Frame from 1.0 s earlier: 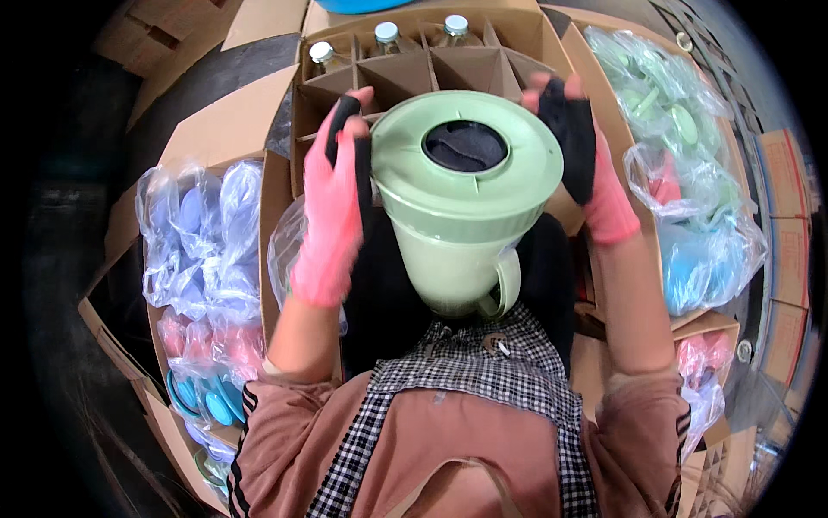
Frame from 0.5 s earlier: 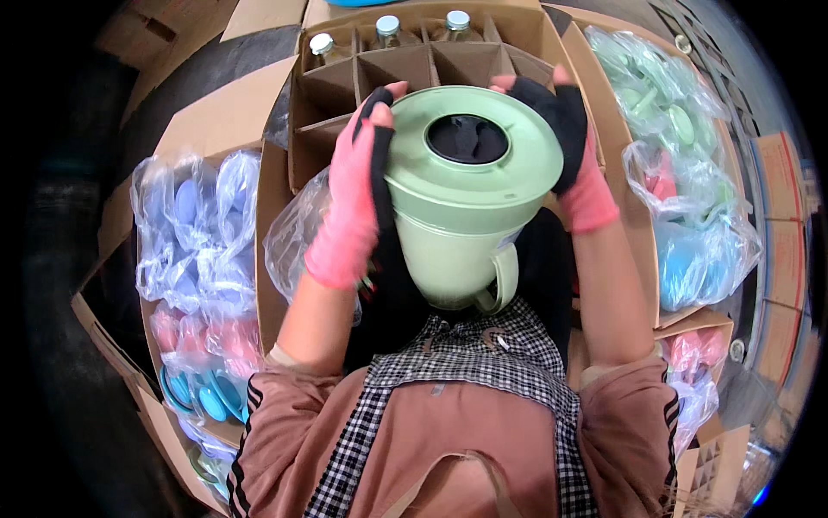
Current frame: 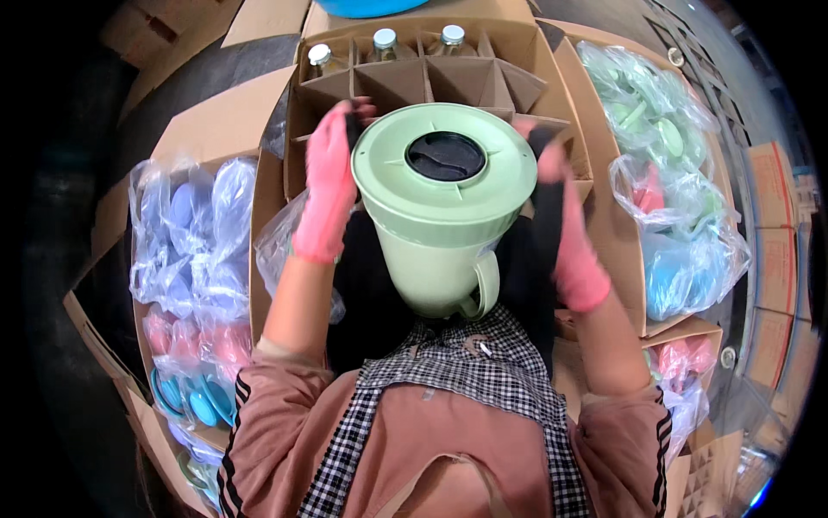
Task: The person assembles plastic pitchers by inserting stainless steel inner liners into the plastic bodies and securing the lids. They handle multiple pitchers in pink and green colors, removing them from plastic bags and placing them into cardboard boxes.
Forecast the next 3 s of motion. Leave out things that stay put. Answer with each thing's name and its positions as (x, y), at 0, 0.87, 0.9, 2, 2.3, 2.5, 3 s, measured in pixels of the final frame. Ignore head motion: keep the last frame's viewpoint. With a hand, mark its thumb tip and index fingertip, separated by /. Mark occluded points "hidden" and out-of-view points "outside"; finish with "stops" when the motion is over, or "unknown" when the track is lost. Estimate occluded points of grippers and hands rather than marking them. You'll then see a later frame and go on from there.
green plastic pitcher: (444, 210) (445, 219) (443, 219) (457, 231) (454, 223) (448, 229) (426, 277)
clear plastic bag: (276, 249) (276, 249) (276, 249) (276, 249) (276, 249) (276, 249) (281, 331)
left hand: (347, 112)/(370, 108) (374, 146)/(379, 115) (374, 139)/(383, 114) (420, 150)/(454, 154) (406, 143)/(429, 151) (383, 227)/(356, 185) (207, 270)/(216, 264)
right hand: (548, 137)/(516, 125) (531, 120)/(501, 110) (529, 131)/(505, 119) (494, 204)/(490, 196) (450, 172)/(480, 172) (483, 174)/(498, 171) (458, 368)/(437, 286)

